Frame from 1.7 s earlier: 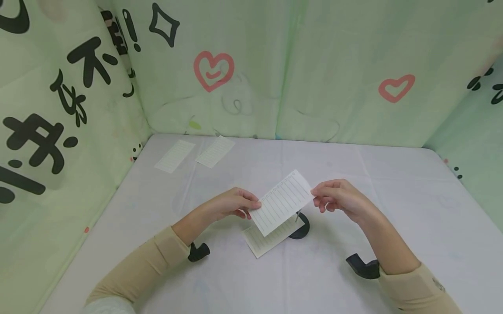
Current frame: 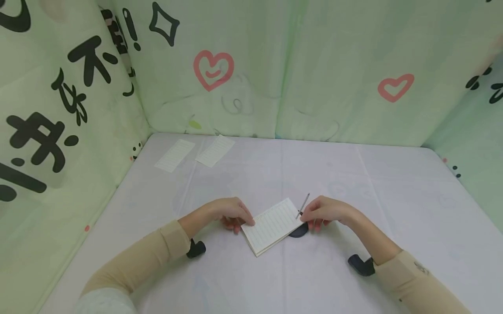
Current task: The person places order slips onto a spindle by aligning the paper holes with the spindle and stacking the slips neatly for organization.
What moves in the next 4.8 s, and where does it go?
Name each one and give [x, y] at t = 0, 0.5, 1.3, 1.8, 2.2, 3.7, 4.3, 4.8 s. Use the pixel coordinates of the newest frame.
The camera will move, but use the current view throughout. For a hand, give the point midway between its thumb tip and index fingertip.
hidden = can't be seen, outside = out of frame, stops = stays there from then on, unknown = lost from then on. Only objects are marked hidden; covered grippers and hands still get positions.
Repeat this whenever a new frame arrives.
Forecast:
left hand: [259, 225] [258, 226] [256, 225] [224, 169] [215, 151] [220, 151] stops

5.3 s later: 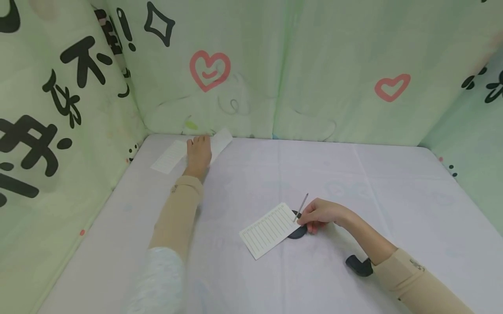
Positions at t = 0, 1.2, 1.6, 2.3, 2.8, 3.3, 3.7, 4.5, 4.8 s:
white lined order slip: [218, 144] [257, 163] [265, 171] [282, 193] [281, 202] stops
left hand: [216, 142] [254, 165] [260, 171] [274, 191] [272, 202] [264, 213] stops
right hand: [308, 224] [308, 224] [317, 195] [320, 176] [318, 186] [319, 193] stops

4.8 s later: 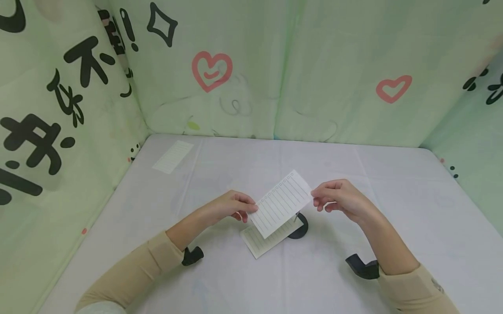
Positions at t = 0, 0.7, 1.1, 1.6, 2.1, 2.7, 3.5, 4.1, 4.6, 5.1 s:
white lined order slip: [280, 203] [275, 215] [272, 224] [271, 227] stops
left hand: [264, 210] [260, 218] [257, 225] [257, 228] [256, 231] [256, 231] [215, 178] [181, 156] [174, 154] [175, 156]
right hand: [317, 196] [314, 209] [310, 220] [308, 223] stops

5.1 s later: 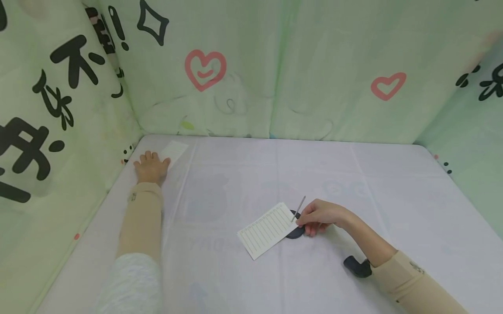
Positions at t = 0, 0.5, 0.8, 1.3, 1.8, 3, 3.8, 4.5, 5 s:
white lined order slip: [174, 152] [174, 152] [174, 152] [175, 153] [175, 154] [175, 151] [175, 150] [173, 150] [192, 144]
left hand: [170, 156] [171, 158] [172, 158] [172, 159] [173, 158] [175, 156] [174, 152] [170, 146] [193, 146]

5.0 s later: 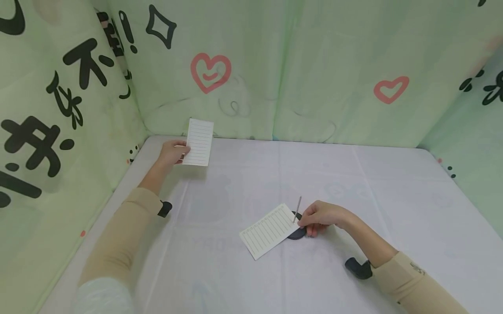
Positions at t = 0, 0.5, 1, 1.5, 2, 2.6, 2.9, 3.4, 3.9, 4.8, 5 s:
white lined order slip: [198, 142] [232, 151] [266, 166] [280, 190] [276, 200] [272, 207] [273, 207] [273, 208] [273, 208] [273, 214] [271, 220]
left hand: [197, 147] [229, 153] [258, 166] [273, 183] [269, 192] [259, 208] [258, 207] [259, 207] [260, 209] [259, 214] [258, 219]
right hand: [306, 226] [316, 208] [325, 175] [318, 178] [313, 189] [309, 194] [309, 196] [309, 196] [309, 197] [308, 204] [308, 210]

